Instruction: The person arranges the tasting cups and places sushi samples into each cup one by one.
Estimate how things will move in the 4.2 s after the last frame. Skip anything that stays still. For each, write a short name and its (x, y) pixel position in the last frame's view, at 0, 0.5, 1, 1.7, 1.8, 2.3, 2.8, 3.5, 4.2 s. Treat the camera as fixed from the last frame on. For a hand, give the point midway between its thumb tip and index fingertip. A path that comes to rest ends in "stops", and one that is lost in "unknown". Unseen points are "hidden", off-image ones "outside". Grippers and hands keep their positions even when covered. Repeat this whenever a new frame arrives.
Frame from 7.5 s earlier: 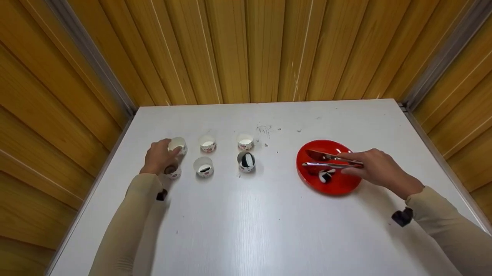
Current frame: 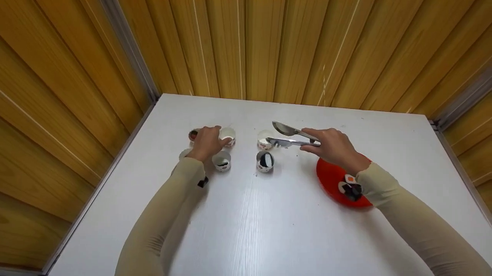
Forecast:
metal tongs: (296, 137) (317, 148) (339, 158) (360, 171) (362, 173) (371, 176) (375, 178) stops
right hand: (306, 144) (331, 154) (351, 166) (373, 181) (376, 183) (384, 187) (388, 190) stops

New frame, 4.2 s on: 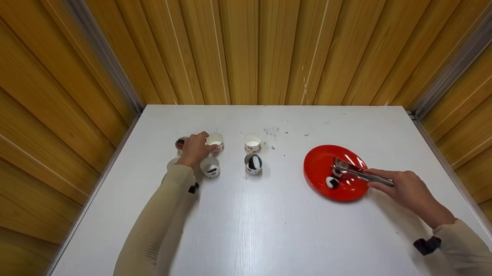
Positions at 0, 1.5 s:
metal tongs: (361, 172) (351, 156)
sushi roll with orange center: (337, 172) (329, 159)
right hand: (374, 182) (365, 164)

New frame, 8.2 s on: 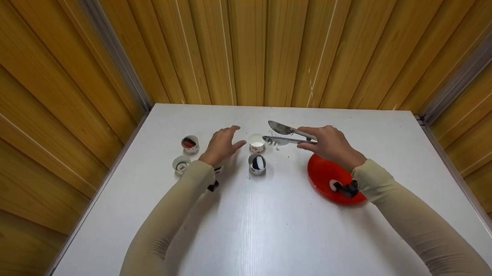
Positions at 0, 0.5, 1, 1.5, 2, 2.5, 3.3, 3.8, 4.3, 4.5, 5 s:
metal tongs: (292, 135) (305, 142) (318, 149) (332, 156) (347, 166) (353, 174) (357, 182) stops
left hand: (247, 137) (257, 139) stops
right hand: (303, 142) (318, 149) (331, 157) (345, 165) (359, 175) (365, 184) (369, 193) stops

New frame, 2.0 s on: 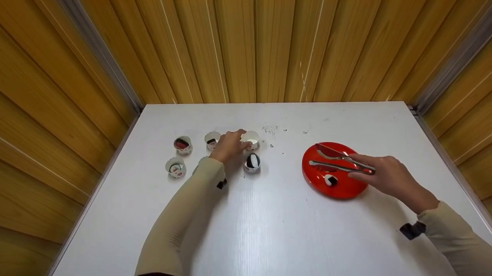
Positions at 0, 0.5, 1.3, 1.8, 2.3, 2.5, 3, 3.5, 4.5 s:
metal tongs: (342, 160) (348, 168) (353, 176) (353, 178) (354, 179) (354, 179) (355, 178) (356, 176) (341, 156)
white rice ball with black seaweed: (331, 180) (331, 180) (331, 180) (332, 178) (333, 177) (333, 177) (333, 177) (335, 175) (321, 155)
right hand: (355, 169) (360, 177) (365, 186) (366, 188) (367, 188) (367, 188) (368, 188) (369, 185) (354, 165)

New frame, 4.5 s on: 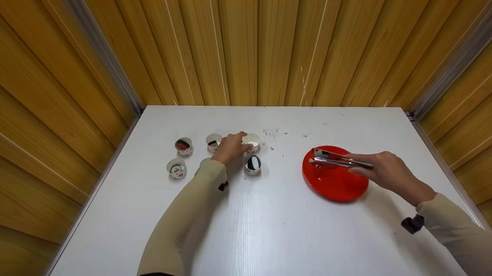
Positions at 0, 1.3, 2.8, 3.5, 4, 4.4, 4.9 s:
metal tongs: (341, 159) (302, 138) (269, 132) (273, 132) (284, 134) (297, 138) (321, 148)
white rice ball with black seaweed: (321, 158) (287, 137) (258, 132) (254, 142) stops
right hand: (354, 168) (315, 143) (280, 138) (283, 138) (295, 140) (310, 144) (336, 157)

